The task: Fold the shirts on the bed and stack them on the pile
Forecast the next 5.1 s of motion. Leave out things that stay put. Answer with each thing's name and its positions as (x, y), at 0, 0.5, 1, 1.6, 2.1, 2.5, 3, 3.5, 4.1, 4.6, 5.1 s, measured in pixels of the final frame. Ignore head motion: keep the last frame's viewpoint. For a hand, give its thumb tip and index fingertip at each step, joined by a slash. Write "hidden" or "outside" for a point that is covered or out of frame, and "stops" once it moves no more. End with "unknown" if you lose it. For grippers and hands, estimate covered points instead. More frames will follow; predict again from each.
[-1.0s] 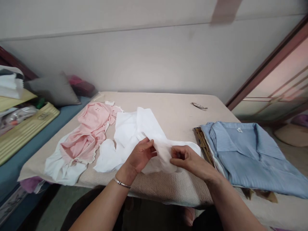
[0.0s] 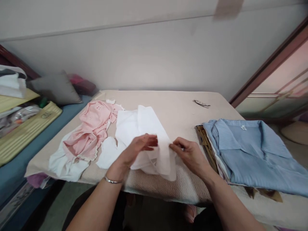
white short-sleeved shirt: (142, 132) (144, 139) (146, 139) (142, 145) hidden outside hidden hidden (162, 128) (171, 82) (158, 140)
left hand: (146, 133)/(154, 137) (133, 148)/(132, 149) (132, 145)/(129, 146) (118, 163)/(109, 159) unknown
right hand: (171, 145)/(174, 150) (177, 142)/(180, 148) (179, 138)/(184, 146) (192, 165)/(197, 163) unknown

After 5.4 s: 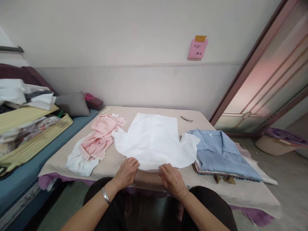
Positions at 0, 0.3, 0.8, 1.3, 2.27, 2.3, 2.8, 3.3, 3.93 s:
white short-sleeved shirt: (154, 141) (154, 140) (154, 139) (155, 140) (155, 140) (155, 140) (154, 140) (152, 140) (146, 144)
left hand: (135, 171)/(141, 168) (138, 166)/(140, 166) (139, 162)/(139, 164) (139, 163)/(138, 162) (139, 163)/(137, 160) (138, 163)/(137, 160) (170, 186)/(169, 165) (176, 172)/(172, 160) (161, 153)/(163, 156)
right hand: (163, 174)/(160, 173) (160, 169)/(160, 170) (156, 166)/(158, 166) (154, 164)/(156, 165) (156, 165)/(156, 167) (156, 165)/(156, 167) (191, 143)/(199, 142) (187, 130)/(189, 133) (166, 119)/(167, 122)

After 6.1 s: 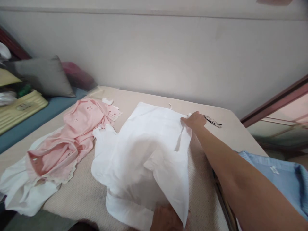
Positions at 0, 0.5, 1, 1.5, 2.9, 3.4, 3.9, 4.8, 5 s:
white short-sleeved shirt: (148, 160) (149, 161) (146, 161) (147, 161) (148, 156) (151, 156) (150, 153) (147, 159) (148, 158)
left hand: (182, 216)/(182, 221) (191, 219)/(186, 206) (177, 214)/(173, 199) (172, 210)/(174, 204) (164, 189)/(161, 195) (149, 172)/(147, 171) (163, 189)/(162, 171) (101, 152)/(99, 150) (104, 151)/(102, 150)

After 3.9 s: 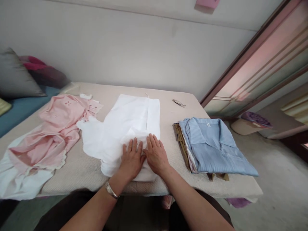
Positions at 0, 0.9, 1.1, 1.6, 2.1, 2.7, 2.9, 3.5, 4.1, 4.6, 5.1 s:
white short-sleeved shirt: (131, 132) (129, 135) (130, 134) (128, 136) (122, 137) (127, 134) (133, 133) (135, 136) (134, 137) (131, 137) (134, 135)
left hand: (143, 153)/(142, 142) (88, 138)/(87, 137) (91, 137)/(89, 137) (87, 130)/(84, 130) (90, 129)/(92, 127) (100, 129)/(105, 122) (110, 131)/(116, 125) (109, 138)/(114, 139) (111, 153)/(111, 151) (105, 147)/(107, 146) (116, 157)/(112, 146)
right hand: (146, 148)/(149, 138) (122, 179)/(120, 159) (118, 193)/(115, 169) (99, 182)/(103, 164) (116, 106)/(118, 109) (117, 99)/(120, 99) (127, 96)/(129, 97) (135, 102)/(139, 99) (144, 133)/(147, 133) (144, 129)/(148, 132) (146, 123)/(150, 127)

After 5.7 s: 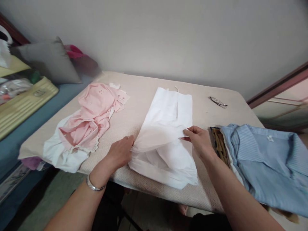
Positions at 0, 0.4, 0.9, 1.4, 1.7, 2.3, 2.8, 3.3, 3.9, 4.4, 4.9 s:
left hand: (129, 150)/(132, 147) (127, 144)/(132, 147) (150, 147)/(148, 136) (154, 152)/(153, 137) (152, 153)/(152, 137) (153, 154)/(152, 137) (140, 152)/(143, 151) (136, 144)/(126, 151) (131, 144)/(125, 147) (140, 135)/(136, 138) (143, 131)/(139, 125)
right hand: (182, 130)/(186, 134) (182, 132)/(186, 133) (160, 128)/(161, 123) (159, 98)/(163, 96) (153, 107)/(155, 101) (164, 138)/(164, 126) (168, 177)/(167, 154) (194, 147)/(194, 150) (186, 154)/(188, 152) stops

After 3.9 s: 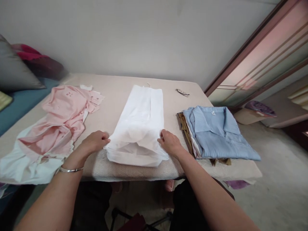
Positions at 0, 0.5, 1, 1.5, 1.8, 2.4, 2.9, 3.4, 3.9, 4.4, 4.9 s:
left hand: (109, 140)/(102, 144) (118, 131)/(114, 134) (118, 126)/(115, 121) (136, 143)/(138, 129) (134, 136)/(138, 129) (106, 122)/(109, 118) (103, 120)/(106, 115) (104, 118)/(107, 114) (133, 134)/(132, 134) (144, 148)/(147, 141) (155, 173)/(163, 158)
right hand: (159, 139)/(161, 136) (159, 139)/(161, 137) (160, 139)/(161, 137) (142, 148)/(148, 143) (146, 145)/(146, 145) (152, 134)/(153, 139) (142, 134)/(141, 135) (139, 132)/(137, 126) (145, 135)/(143, 136) (159, 146)/(160, 150) (161, 127)/(161, 129)

